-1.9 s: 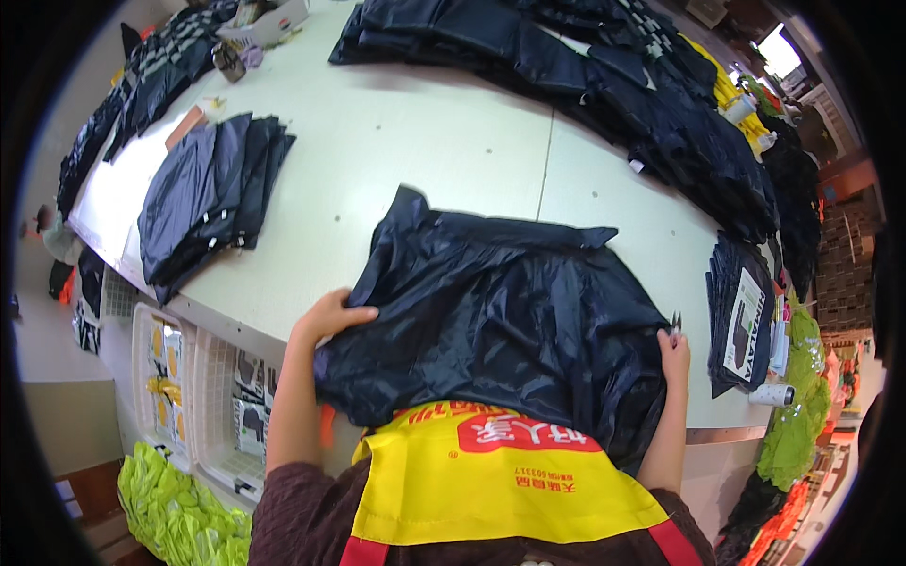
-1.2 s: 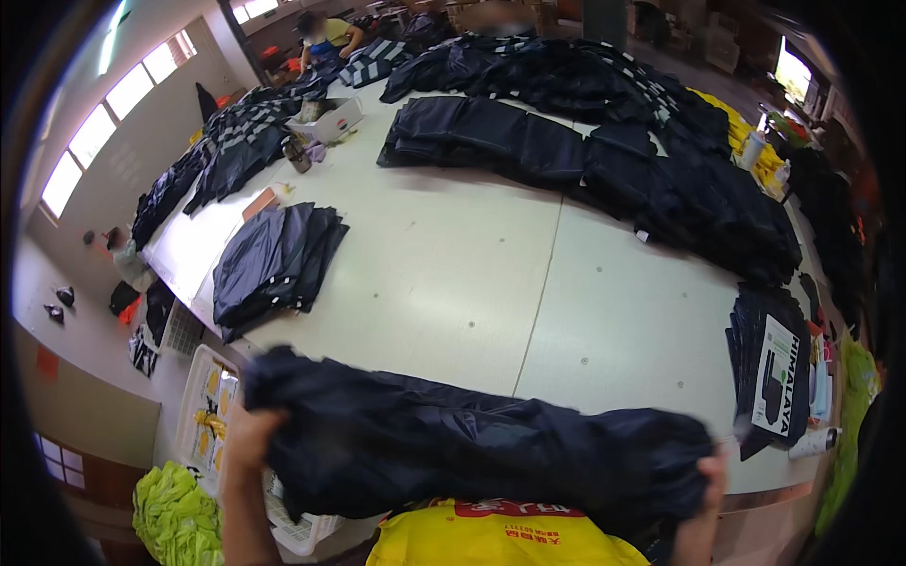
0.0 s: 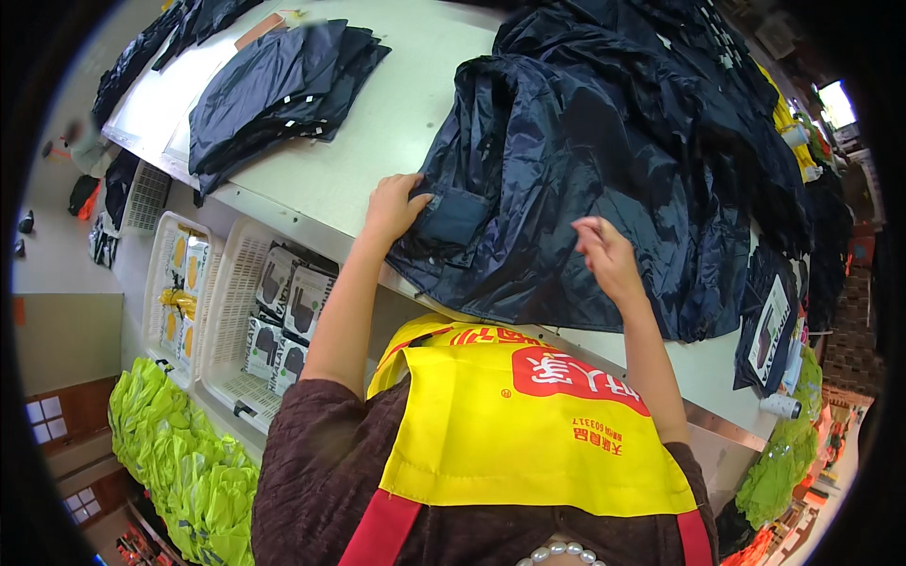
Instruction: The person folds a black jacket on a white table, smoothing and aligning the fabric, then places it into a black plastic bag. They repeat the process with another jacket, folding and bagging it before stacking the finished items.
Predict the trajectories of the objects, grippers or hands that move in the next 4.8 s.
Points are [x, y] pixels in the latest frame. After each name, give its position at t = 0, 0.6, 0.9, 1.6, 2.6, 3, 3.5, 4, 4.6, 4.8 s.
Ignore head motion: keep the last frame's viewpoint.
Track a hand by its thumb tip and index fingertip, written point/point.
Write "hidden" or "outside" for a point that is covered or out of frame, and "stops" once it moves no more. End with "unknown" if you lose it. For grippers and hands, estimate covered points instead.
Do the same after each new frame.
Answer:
black jacket: [587, 191] [604, 196] [615, 195] [626, 193] [590, 181] [579, 216] [566, 224] [580, 212] [590, 224] [593, 223]
small metal thread snips: hidden [544, 213] [536, 217] [585, 233] [613, 246] [619, 143] [545, 142] [515, 192] [475, 256] [486, 276]
left hand: [426, 198]/[416, 173] [484, 205]/[498, 208] [507, 209]/[519, 215] [524, 207]/[535, 223] [549, 306]/[552, 263] [547, 176]/[528, 158] [449, 210]/[449, 190] [418, 275]/[413, 288] [421, 248]/[424, 254] [417, 244]/[419, 252]
right hand: [586, 234]/[580, 231] [522, 227]/[535, 197] [538, 217]/[546, 208] [588, 248]/[595, 218] [585, 242]/[609, 241] [589, 156]/[598, 150] [546, 150]/[551, 147] [562, 295]/[564, 284] [451, 273]/[450, 282] [459, 291]/[458, 297]

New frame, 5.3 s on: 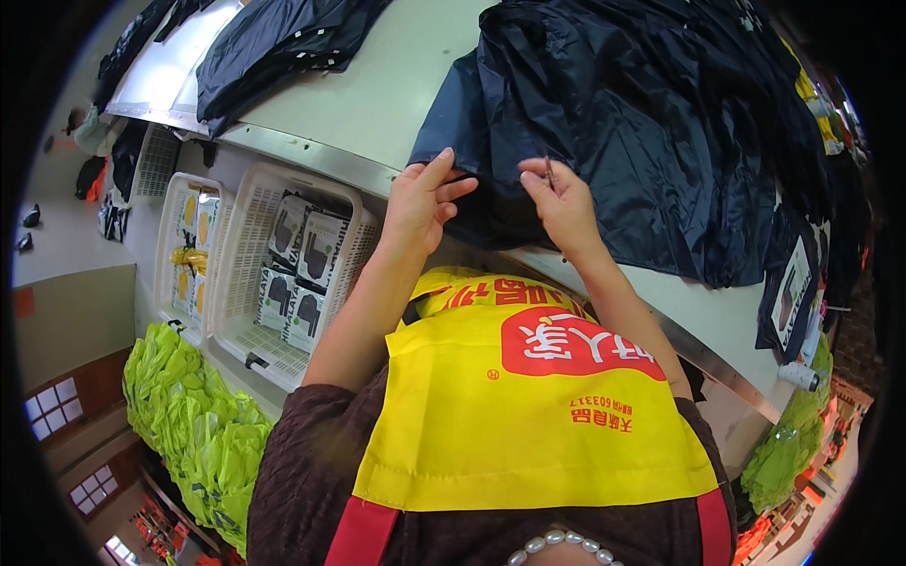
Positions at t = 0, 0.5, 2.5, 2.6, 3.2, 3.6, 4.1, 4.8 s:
black jacket: [616, 134] [621, 136] [587, 135] [585, 135] [591, 134] [628, 140] [648, 152] [649, 161]
small metal thread snips: [549, 173] [539, 156] [503, 203] [505, 203] [482, 207] [625, 229] [644, 247] [668, 272]
left hand: [446, 150]/[442, 164] [467, 155]/[466, 173] [479, 210]/[473, 199] [478, 210]/[472, 199] [470, 215]/[466, 199] [281, 134]/[277, 127] [527, 203]/[536, 197] [651, 236]/[657, 223]
right hand: [526, 173]/[520, 175] [506, 173]/[507, 185] [511, 208]/[508, 229] [512, 208]/[511, 231] [492, 208]/[500, 227] [625, 233]/[620, 231] [733, 261]/[733, 258] [661, 267]/[653, 257]

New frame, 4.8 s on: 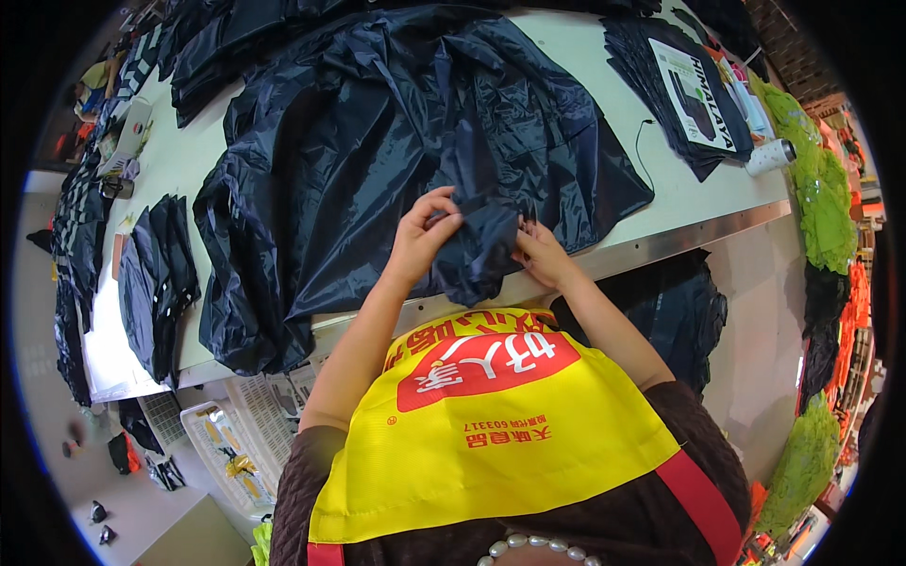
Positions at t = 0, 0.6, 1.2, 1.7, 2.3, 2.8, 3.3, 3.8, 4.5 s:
black jacket: [411, 163] [383, 187] [386, 203] [379, 199] [371, 202] [377, 210] [379, 205] [393, 199] [441, 162]
small metal thread snips: [525, 224] [537, 208] [484, 207] [480, 205] [459, 282] [505, 271] [480, 276] [528, 233] hidden
left hand: [462, 225]/[461, 206] [507, 229]/[511, 210] [426, 259]/[425, 250] [425, 278]/[435, 260] [429, 271]/[443, 267] [431, 271]/[439, 271] [435, 269]/[443, 269] [436, 271]/[448, 268] [383, 234]/[362, 216]
right hand: [512, 229]/[501, 224] [518, 215]/[503, 203] [469, 232]/[454, 214] [459, 221]/[448, 216] [463, 283]/[465, 272] [511, 288]/[515, 258] [484, 292]/[496, 263] [493, 279]/[491, 245] [419, 215]/[429, 204]

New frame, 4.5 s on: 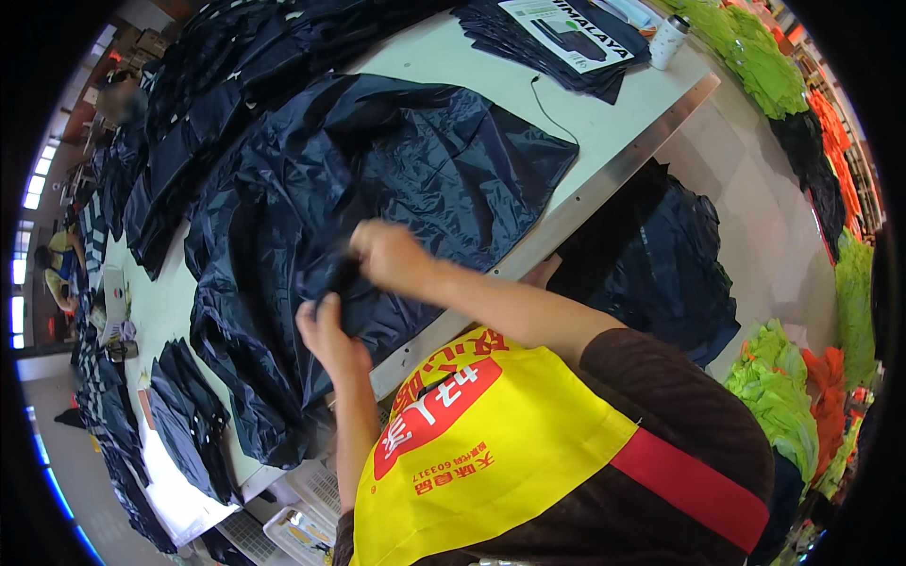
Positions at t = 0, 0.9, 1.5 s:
black jacket: [361, 219] [373, 217] [394, 199]
left hand: [339, 303]/[317, 296] [252, 407]/[244, 403] [451, 179]/[446, 169]
right hand: [359, 274]/[362, 261] [506, 200]/[517, 198] [566, 143]/[574, 137]

